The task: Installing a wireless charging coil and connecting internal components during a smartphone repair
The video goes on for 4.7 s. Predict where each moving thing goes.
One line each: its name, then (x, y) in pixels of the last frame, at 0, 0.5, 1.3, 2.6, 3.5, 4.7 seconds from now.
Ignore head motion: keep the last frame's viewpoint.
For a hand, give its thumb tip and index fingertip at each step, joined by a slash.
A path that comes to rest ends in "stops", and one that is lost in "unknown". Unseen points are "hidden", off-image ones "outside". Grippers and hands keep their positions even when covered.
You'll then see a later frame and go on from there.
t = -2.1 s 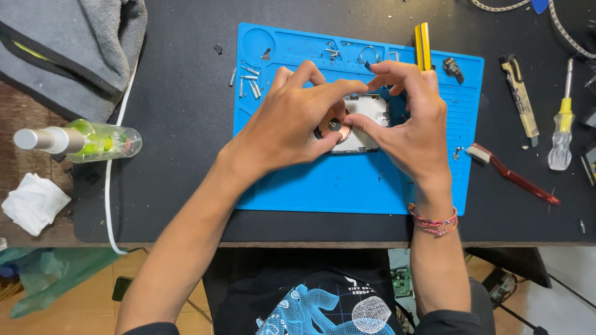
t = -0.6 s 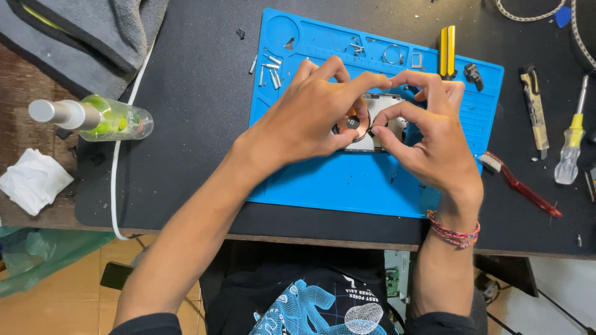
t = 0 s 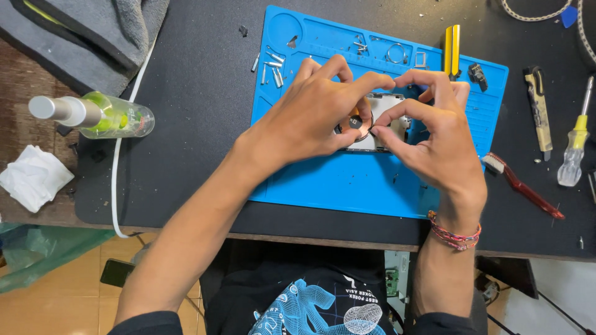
left hand: (361, 129)/(390, 90) (358, 130)/(392, 86) (343, 62)/(369, 16) (344, 109)/(374, 72) (309, 79)/(351, 42) (313, 96)/(355, 63)
right hand: (373, 129)/(377, 128) (361, 127)/(396, 100) (404, 117)/(380, 113) (557, 86)/(560, 72) (384, 114)/(353, 112) (367, 123)/(339, 110)

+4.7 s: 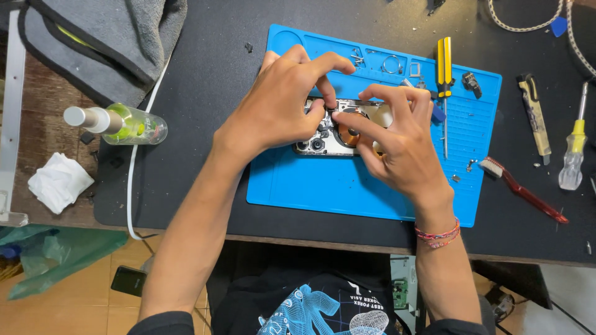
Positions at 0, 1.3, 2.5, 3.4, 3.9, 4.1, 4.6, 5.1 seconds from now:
left hand: (312, 104)/(350, 74) (306, 131)/(342, 92) (309, 113)/(348, 80) (312, 113)/(342, 79) (315, 119)/(339, 80) (312, 121)/(337, 82) (311, 118)/(331, 84) (313, 120)/(341, 75)
right hand: (363, 129)/(336, 117) (379, 108)/(367, 97) (346, 132)/(333, 132) (351, 134)/(334, 133) (342, 140)/(323, 129) stops

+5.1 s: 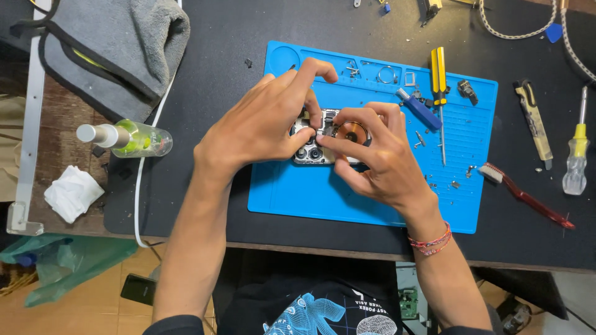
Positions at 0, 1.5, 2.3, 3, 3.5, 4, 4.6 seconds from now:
left hand: (309, 132)/(333, 88) (301, 131)/(311, 80) (307, 132)/(306, 91) stops
right hand: (335, 148)/(318, 141) (313, 133)/(311, 124) (312, 131)/(309, 130) (319, 132)/(313, 131) stops

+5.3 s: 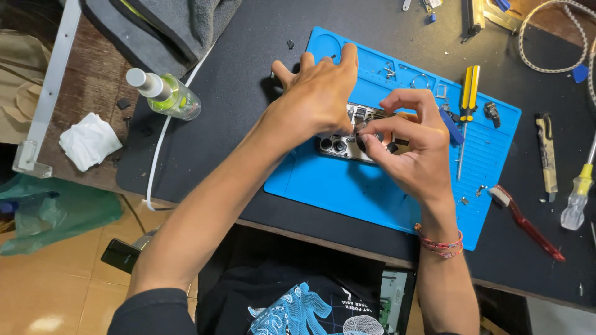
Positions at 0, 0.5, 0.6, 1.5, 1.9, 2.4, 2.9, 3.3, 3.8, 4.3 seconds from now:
left hand: (345, 132)/(347, 77) (336, 114)/(344, 80) (336, 110)/(345, 80) (366, 145)/(374, 137) (381, 134)/(379, 126) (373, 131)/(375, 130) (362, 124)/(376, 109) (363, 134)/(371, 94) (362, 135)/(370, 93) (367, 129)/(371, 94)
right hand: (366, 131)/(363, 129) (382, 133)/(391, 103) (384, 137)/(386, 104) (423, 113)/(420, 111) (418, 112)/(417, 110) (401, 119)/(397, 122) (395, 114)/(391, 117) (384, 114)/(383, 119) (378, 113)/(377, 118) (372, 113)/(370, 111)

